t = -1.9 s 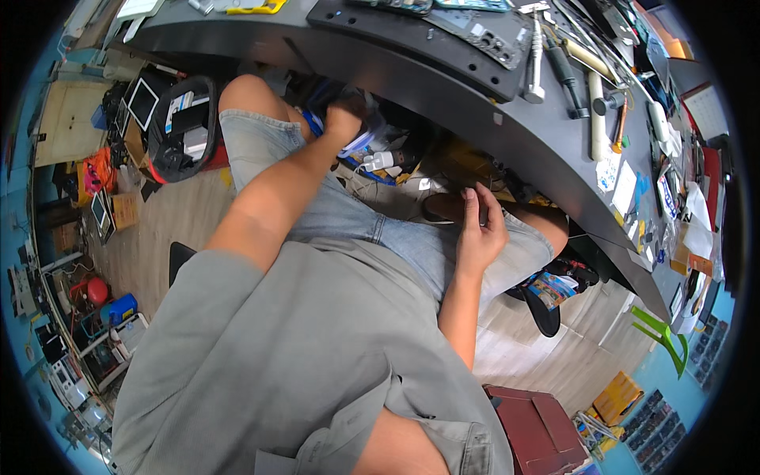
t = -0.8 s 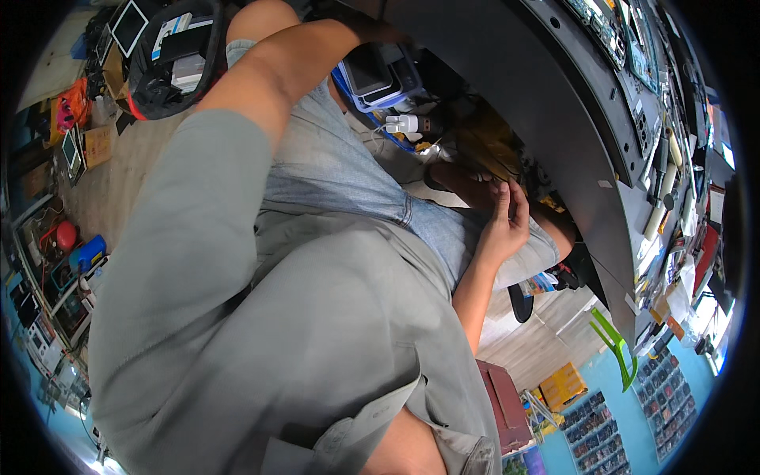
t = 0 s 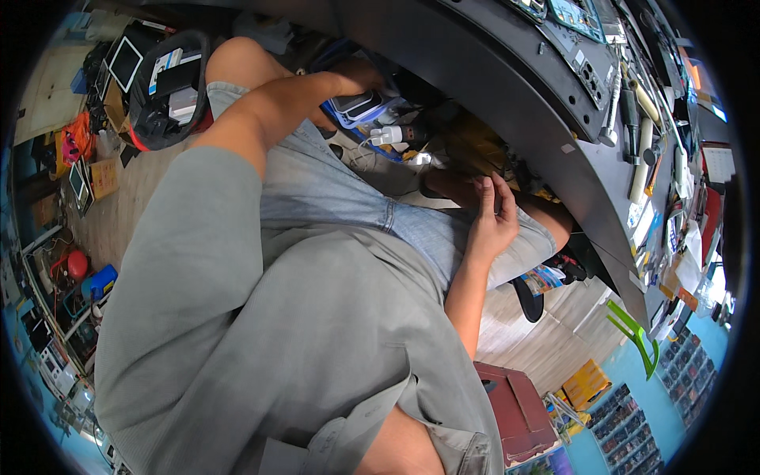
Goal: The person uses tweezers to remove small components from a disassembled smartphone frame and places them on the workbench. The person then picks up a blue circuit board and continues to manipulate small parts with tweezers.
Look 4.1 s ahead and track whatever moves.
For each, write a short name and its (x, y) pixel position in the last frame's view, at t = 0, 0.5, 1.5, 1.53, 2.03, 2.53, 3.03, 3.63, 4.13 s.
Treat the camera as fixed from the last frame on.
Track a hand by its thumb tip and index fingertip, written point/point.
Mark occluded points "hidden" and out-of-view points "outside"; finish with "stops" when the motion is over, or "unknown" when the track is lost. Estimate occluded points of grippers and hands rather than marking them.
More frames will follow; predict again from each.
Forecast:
metal tweezers: hidden (473, 174) (608, 282) (616, 282) (638, 284) (636, 285) (636, 290) (555, 276) (526, 287)
left hand: (375, 89)/(378, 87) (370, 92)/(376, 91) (448, 208)/(445, 121) (453, 182)/(446, 92) (452, 17)/outside (480, 54)/(495, 31) (491, 83)/(515, 78) (526, 233)/(542, 214) (484, 228)/(494, 212)
right hand: (485, 181)/(490, 174) (475, 178)/(483, 169) (584, 349)/(603, 297) (595, 346)/(613, 300) (636, 291)/(645, 280) (636, 295)/(642, 282) (638, 297)/(639, 281) (526, 262)/(569, 261) (487, 261)/(514, 252)

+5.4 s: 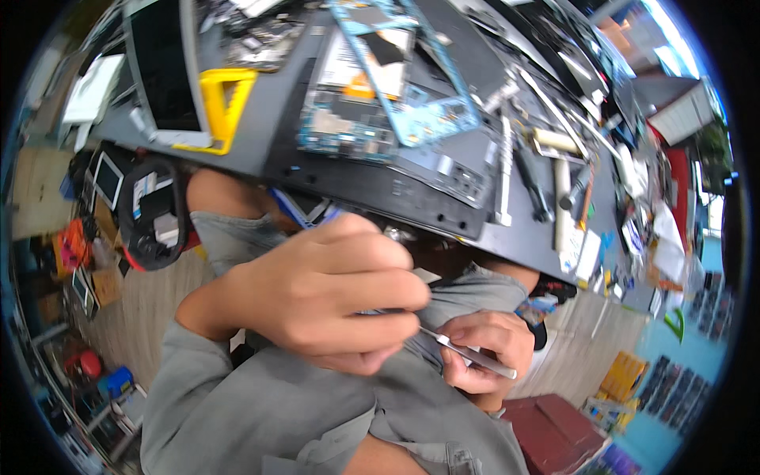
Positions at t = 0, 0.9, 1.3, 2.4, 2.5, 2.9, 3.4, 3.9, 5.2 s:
metal tweezers: (468, 353) (578, 314) (580, 309) (581, 295) (584, 298) (575, 312) (462, 254) (460, 246) (460, 243)
left hand: (384, 331)/(395, 318) (288, 218)/(285, 176) (289, 211)/(292, 175) (282, 215)/(283, 166) (286, 226)/(289, 167) (344, 225)/(352, 196) (373, 233)/(383, 230) (377, 237)/(387, 225) (385, 247)/(395, 222)
right hand: (436, 348)/(456, 336) (569, 306)/(590, 308) (570, 296)/(588, 302) (573, 279)/(593, 286) (575, 281)/(596, 288) (567, 319)/(587, 315) (441, 266)/(489, 241) (442, 258)/(484, 235) (445, 252)/(476, 235)

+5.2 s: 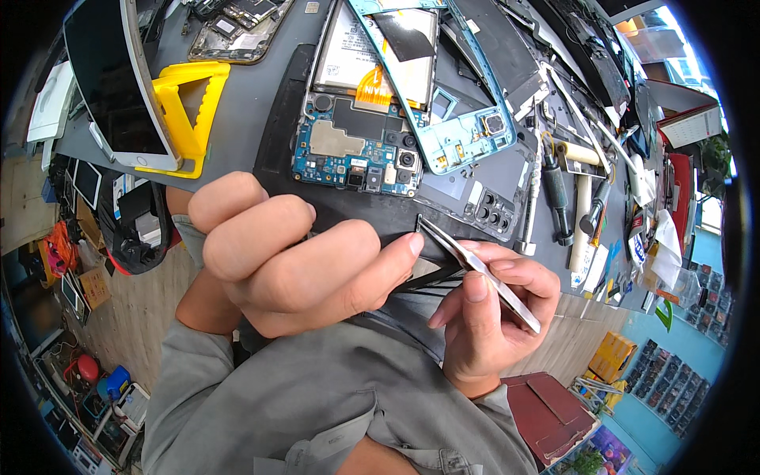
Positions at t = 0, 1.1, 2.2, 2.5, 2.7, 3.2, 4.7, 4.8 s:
metal tweezers: (481, 271) (518, 282) (491, 228) (495, 230) (493, 231) (521, 242) (584, 304) (584, 304)
small blue phone button piece: (418, 223) (416, 216) hidden hidden hidden (401, 218) stops
left hand: (402, 281)/(414, 253) (393, 260)/(404, 242) (402, 255)/(411, 247) (398, 250)/(413, 246) (397, 254)/(410, 245) (400, 259)/(413, 246) (349, 237)/(345, 204) (348, 235)/(344, 203)
right hand: (466, 282)/(499, 262) (511, 306)/(541, 273) (454, 227)/(502, 197) (464, 226)/(505, 197) (465, 226)/(504, 198) (509, 256)/(554, 222) (576, 290)/(593, 296) (577, 288)/(594, 295)

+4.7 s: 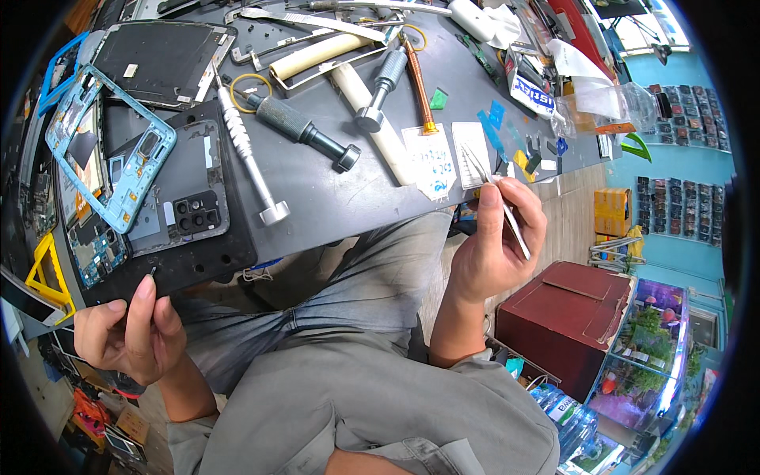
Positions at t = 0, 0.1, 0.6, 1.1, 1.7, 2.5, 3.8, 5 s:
metal tweezers: (498, 202) (497, 201) (507, 223) (273, 295) (253, 296) (253, 295) (513, 204) (299, 292)
small blue phone button piece: (153, 271) (153, 271) (153, 271) (170, 264) (167, 265) (176, 261) (166, 261) (166, 261)
left hand: (160, 297)/(142, 276) (159, 297)/(141, 276) (168, 294)/(150, 278) (202, 288)/(181, 277) (196, 293)/(180, 278) (194, 292)/(182, 280) (165, 288)/(150, 271) (200, 285)/(184, 275)
right hand: (478, 191)/(504, 186) (478, 189)/(504, 184) (487, 230)/(520, 216) (262, 316)/(271, 305) (245, 301)/(236, 304) (246, 299)/(237, 302) (499, 197)/(522, 189) (285, 311)/(313, 295)

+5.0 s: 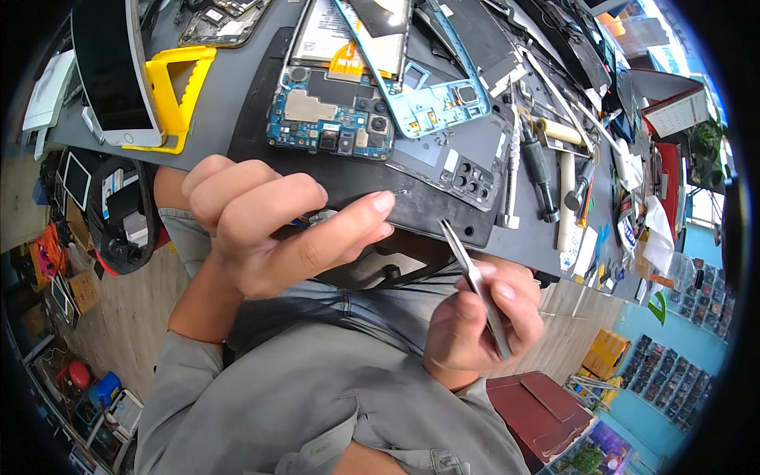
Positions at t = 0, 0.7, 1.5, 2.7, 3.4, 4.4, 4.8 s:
metal tweezers: (476, 285) (448, 263) (562, 302) (585, 304) (446, 265) (514, 285) (583, 302)
left hand: (374, 228)/(382, 211) (378, 231)/(394, 213) (361, 220)/(372, 202) (337, 208)/(339, 183) (377, 229)/(390, 210) (382, 226)/(394, 206) (339, 205)/(341, 179)
right hand: (440, 294)/(498, 292) (402, 265)/(460, 262) (548, 316)/(580, 307) (574, 301)/(594, 303) (402, 266)/(460, 263) (497, 309)/(544, 292) (575, 295)/(590, 301)

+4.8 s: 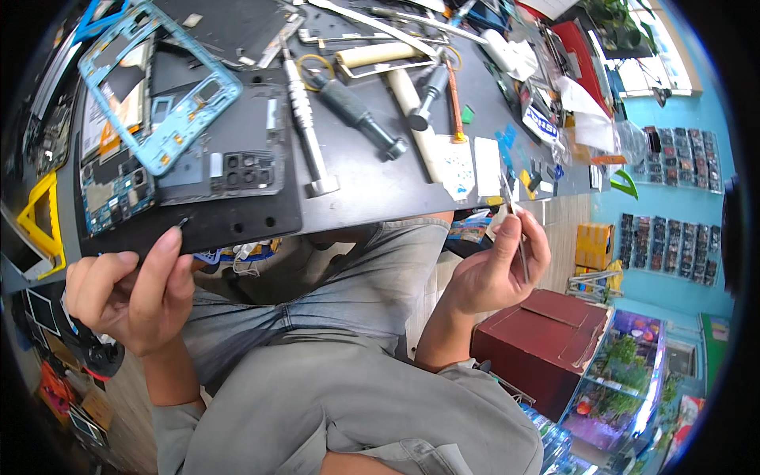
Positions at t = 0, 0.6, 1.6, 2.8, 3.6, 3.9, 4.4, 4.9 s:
metal tweezers: (515, 223) (496, 217) (295, 265) (280, 257) (272, 255) (278, 254) (289, 252) (289, 252)
small blue phone button piece: (184, 221) (184, 221) (184, 221) hidden (208, 214) stops
left hand: (178, 250)/(164, 229) (164, 251)/(152, 231) (215, 250)/(204, 237) unknown
right hand: (501, 219)/(523, 219) (481, 205)/(506, 206) (265, 282)/(296, 265) (258, 269)/(278, 255) (251, 266)/(268, 252) (254, 267)/(276, 253) (263, 269)/(288, 252) (263, 268)/(288, 250)

